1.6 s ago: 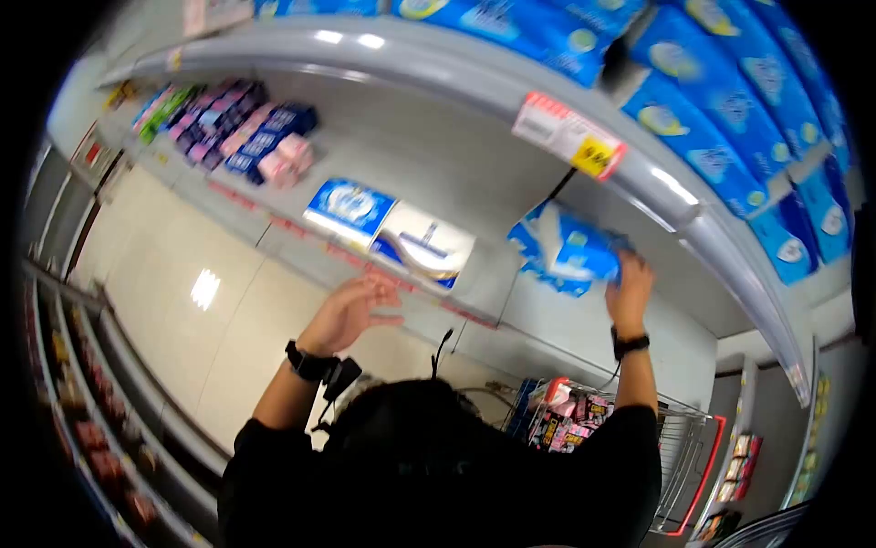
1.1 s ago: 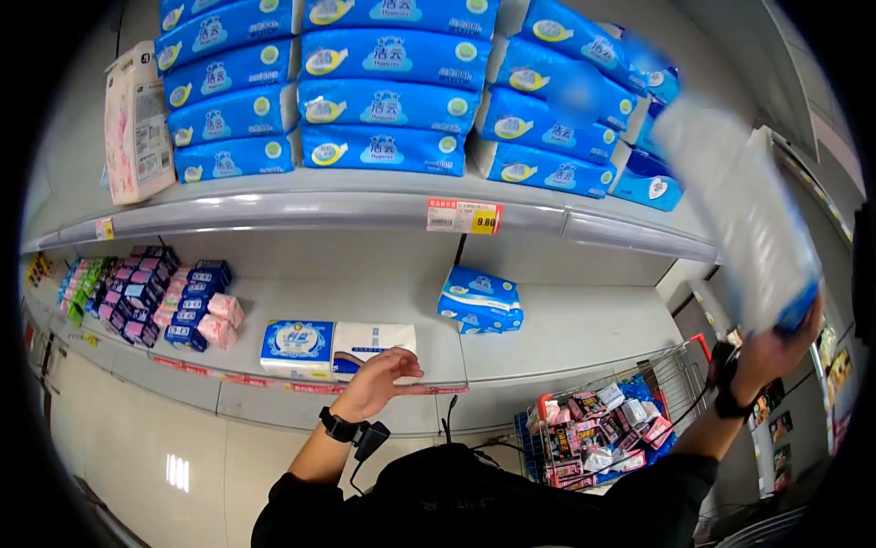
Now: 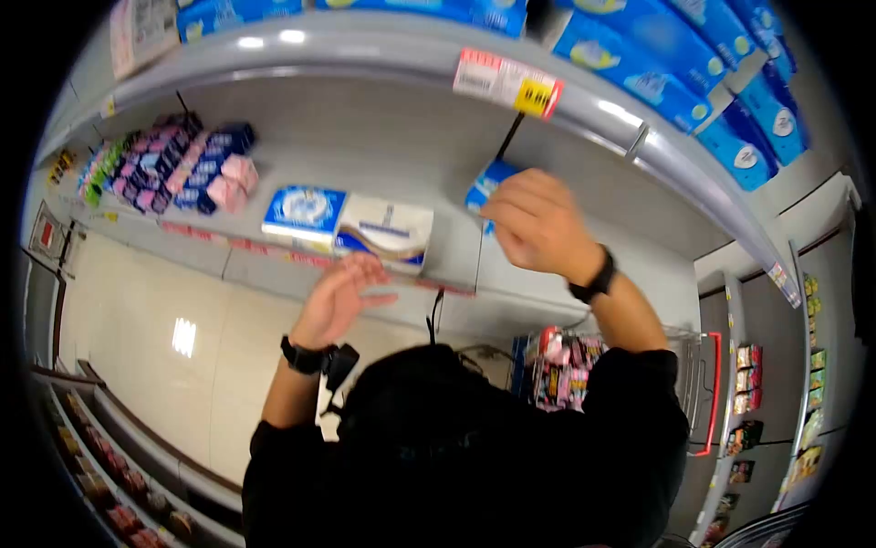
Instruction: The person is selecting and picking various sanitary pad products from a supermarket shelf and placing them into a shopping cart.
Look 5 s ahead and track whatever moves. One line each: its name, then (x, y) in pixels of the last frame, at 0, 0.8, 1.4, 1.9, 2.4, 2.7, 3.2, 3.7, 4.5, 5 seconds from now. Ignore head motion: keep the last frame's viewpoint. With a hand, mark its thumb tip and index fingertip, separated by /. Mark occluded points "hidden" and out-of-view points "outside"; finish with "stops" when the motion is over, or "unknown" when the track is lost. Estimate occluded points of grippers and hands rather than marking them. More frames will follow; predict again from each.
blue tissue pack: (490, 186) (512, 190) (589, 208) hidden hidden hidden hidden hidden hidden hidden
blue tissue pack: (505, 218) (505, 218) (505, 218) (505, 218) (505, 218) (505, 218) (509, 210) (516, 213) (576, 266) hidden
left hand: (350, 262)/(372, 262) (339, 287)/(359, 289) (368, 256)/(384, 261) (378, 251)/(395, 258) (353, 261)/(377, 267) (349, 272)/(368, 275) (362, 281)/(380, 285) (355, 309)/(374, 310) (309, 318)/(328, 320) (274, 344)/(291, 348)
right hand: (517, 204)/(501, 193) (510, 204)/(510, 178) (637, 272)/(666, 244) unknown

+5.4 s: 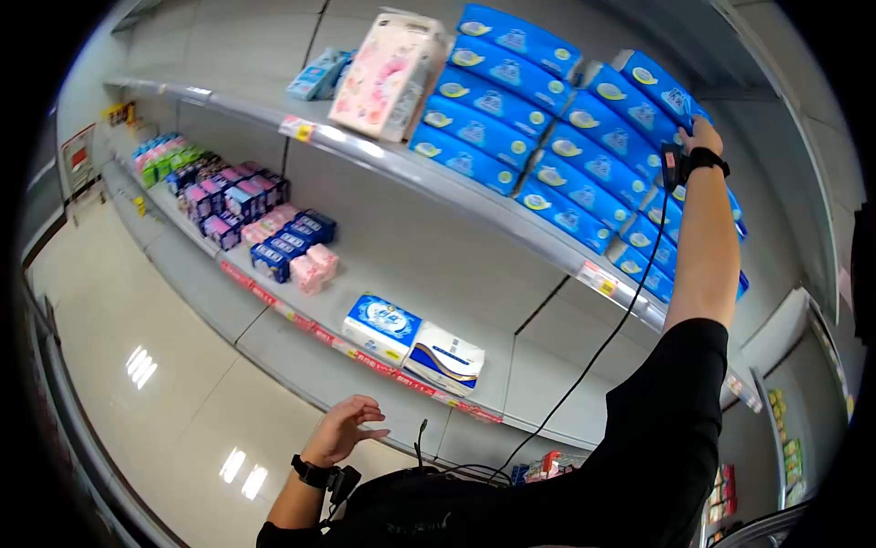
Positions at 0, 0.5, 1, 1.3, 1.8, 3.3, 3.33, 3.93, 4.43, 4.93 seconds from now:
blue tissue pack: (664, 93) (644, 94) hidden hidden hidden hidden hidden hidden hidden hidden
white tissue pack with navy and gold wave: (446, 359) (446, 359) (446, 359) (446, 359) (446, 359) (470, 387) (466, 391) (492, 390) (681, 424) (763, 398)
blue and white tissue pack with oval logo: (381, 327) (381, 327) (381, 327) (381, 327) (381, 327) (381, 327) (381, 327) (381, 327) (372, 315) (410, 324)
left hand: (360, 399)/(374, 403) (356, 391)/(370, 395) (433, 416)/(438, 424) (467, 426)/(471, 433) (488, 433)/(487, 433) (477, 379)/(473, 384) (472, 382)/(465, 386) (460, 372)/(458, 367) (366, 315)/(365, 322) (404, 316)/(405, 320)
right hand: (684, 122)/(699, 118) (546, 327)/(547, 323) (542, 429)/(541, 429) (559, 433)/(560, 431) (573, 445)/(574, 443) (540, 422)/(534, 420) (533, 420)/(527, 419) (522, 401)/(527, 399) (698, 457)/(697, 450) (767, 433)/(766, 426)

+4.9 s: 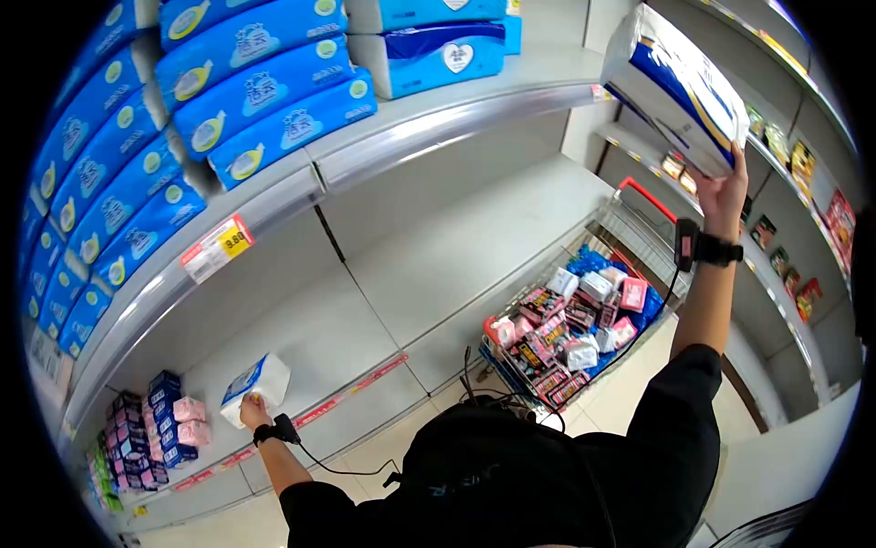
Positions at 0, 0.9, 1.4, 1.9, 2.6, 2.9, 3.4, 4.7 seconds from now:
white tissue pack with navy and gold wave: (677, 89) (529, 48) (528, 47) (528, 47) (528, 47) (528, 47) (528, 47) hidden
blue and white tissue pack with oval logo: (255, 388) (318, 341) (433, 277) (549, 213) (552, 9) (535, 6) hidden hidden
wire shopping cart with red trim: (582, 308) (582, 308) (582, 308) (582, 308) (582, 308) (582, 308) (582, 308) (564, 331)
left hand: (244, 391)/(248, 393) (298, 368)/(304, 369) (422, 289)/(426, 291) (517, 281)/(512, 269) (415, 265)/(417, 265) (385, 288)/(390, 288) (369, 356)/(348, 300) outside
right hand: (731, 142)/(716, 127) (571, 35)/(585, 27) (482, 279)/(479, 270) (587, 240)/(572, 236) (613, 1)/(601, 10) outside/(576, 8) (586, 31)/(580, 21) (531, 388)/(532, 388)

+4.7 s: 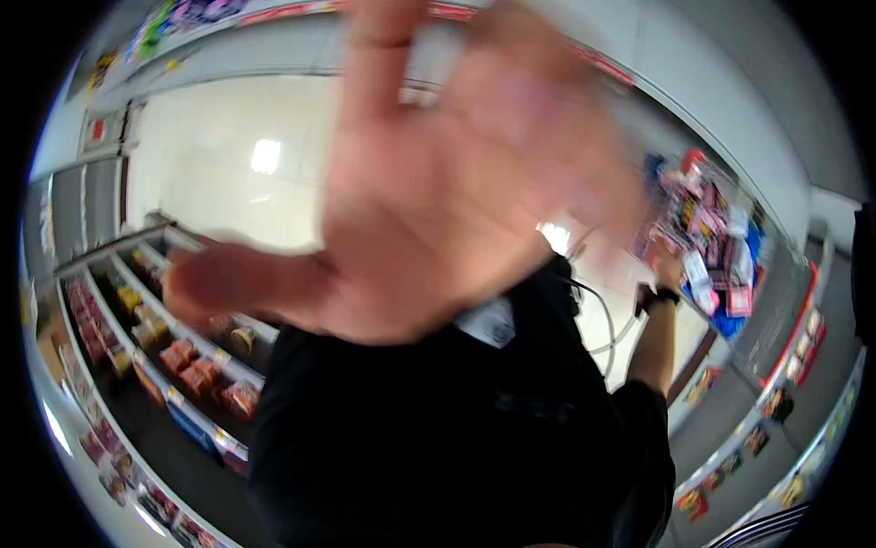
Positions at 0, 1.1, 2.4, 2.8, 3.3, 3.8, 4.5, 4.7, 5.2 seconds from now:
wire shopping cart with red trim: (719, 253) (687, 249) (606, 212) (576, 204) (580, 218) (594, 190) (605, 175) (611, 188) (545, 64)
left hand: (192, 312)/outside (201, 267)/(225, 240) (376, 92)/(392, 89) (422, 113)/(433, 75) (410, 124)/(414, 82) (435, 80)/(453, 36) (468, 40)/(468, 49) (428, 9)/(436, 19) outside
right hand: (661, 240)/(658, 242) (613, 230)/(617, 238) (533, 252)/(550, 243) (546, 334)/(584, 328) (610, 366)/(635, 368) (590, 370)/(610, 378) (518, 242)/(526, 231) (506, 223)/(515, 230) (554, 65)/(568, 88)

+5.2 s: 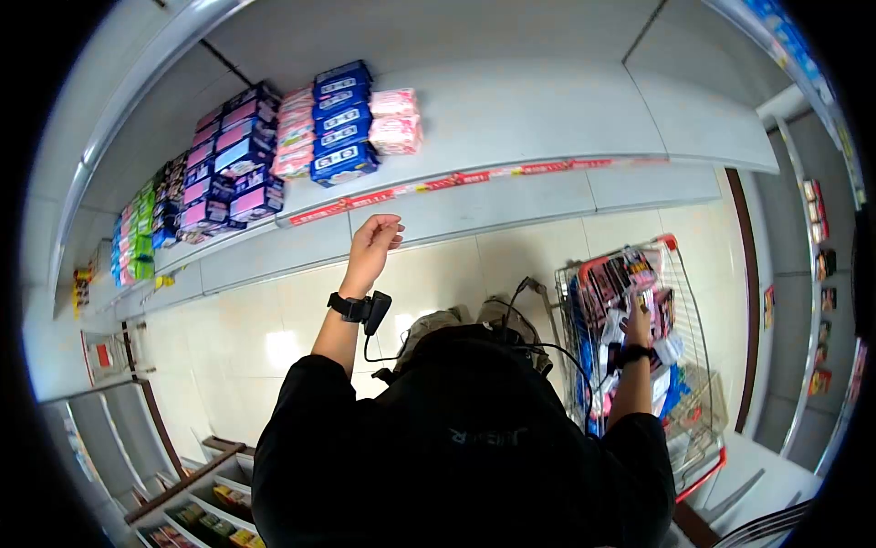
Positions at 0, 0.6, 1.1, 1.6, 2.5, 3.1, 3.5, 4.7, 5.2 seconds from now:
black and pink sanitary pad pack: (632, 274) (640, 271) (587, 122) (467, 81) (458, 83) (431, 70) (419, 69) (429, 52) (429, 52)
pale pink sanitary pad pack: (396, 134) (396, 134) (396, 134) (396, 134) (396, 134) (396, 134) (396, 134) (383, 89) (388, 89)
left hand: (394, 220)/(401, 217) (382, 189)/(385, 186) (362, 168)/(365, 165) (309, 197)/(316, 195) (297, 251)/(302, 246) (311, 244)/(316, 240) (313, 264)/(320, 262) (313, 244)/(319, 241) (377, 212)/(385, 213)
right hand: (630, 295)/(631, 299) (635, 260)/(644, 285) (609, 129)/(614, 126) (429, 108)/(447, 95) (444, 84)/(473, 59) (447, 78)/(455, 60) (426, 75)/(419, 49) (392, 94)/(388, 75) (594, 294)/(611, 292)

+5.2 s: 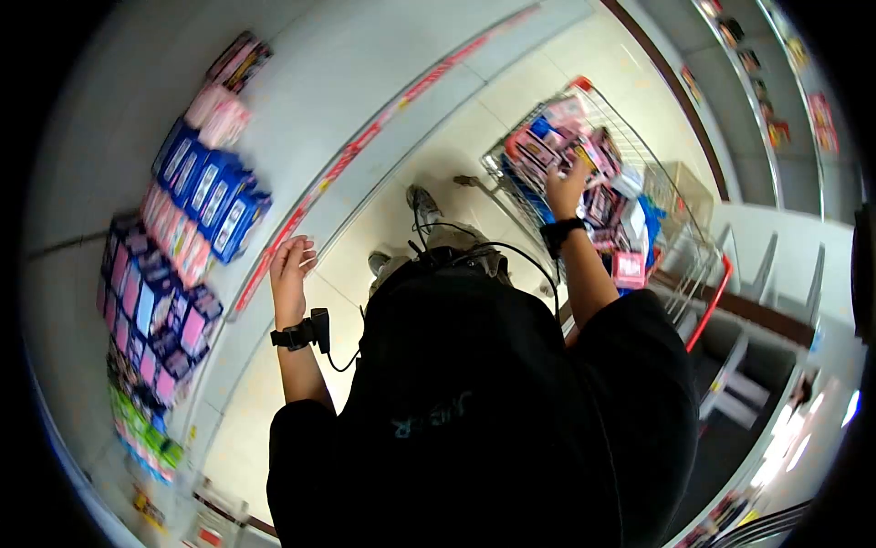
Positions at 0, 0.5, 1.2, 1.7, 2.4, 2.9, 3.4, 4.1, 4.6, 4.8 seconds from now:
bunch of black and pink sanitary pad packs: (531, 153) (531, 153) (535, 154) (563, 140) (291, 68) (257, 79) (268, 75) stops
bunch of black and pink sanitary pad packs: (582, 155) (589, 153) (592, 154) hidden hidden hidden hidden (575, 162) (620, 147) (612, 149)
left hand: (298, 239)/(306, 234) (425, 171)/(426, 171) (426, 168)/(427, 169) (358, 199)/(362, 197) (261, 251)/(267, 242) (254, 289)/(258, 281) (264, 247)/(270, 238) (406, 168)/(409, 170) (466, 158)/(463, 162) (479, 166)/(476, 168)
right hand: (553, 163)/(567, 151) (564, 178)/(576, 160) (544, 179)/(539, 143) (562, 156)/(577, 123) (314, 67)/(276, 42) (269, 86)/(253, 49) (399, 66)/(407, 36) (581, 162)/(593, 166) (628, 150)/(621, 147) (626, 147)/(618, 149)

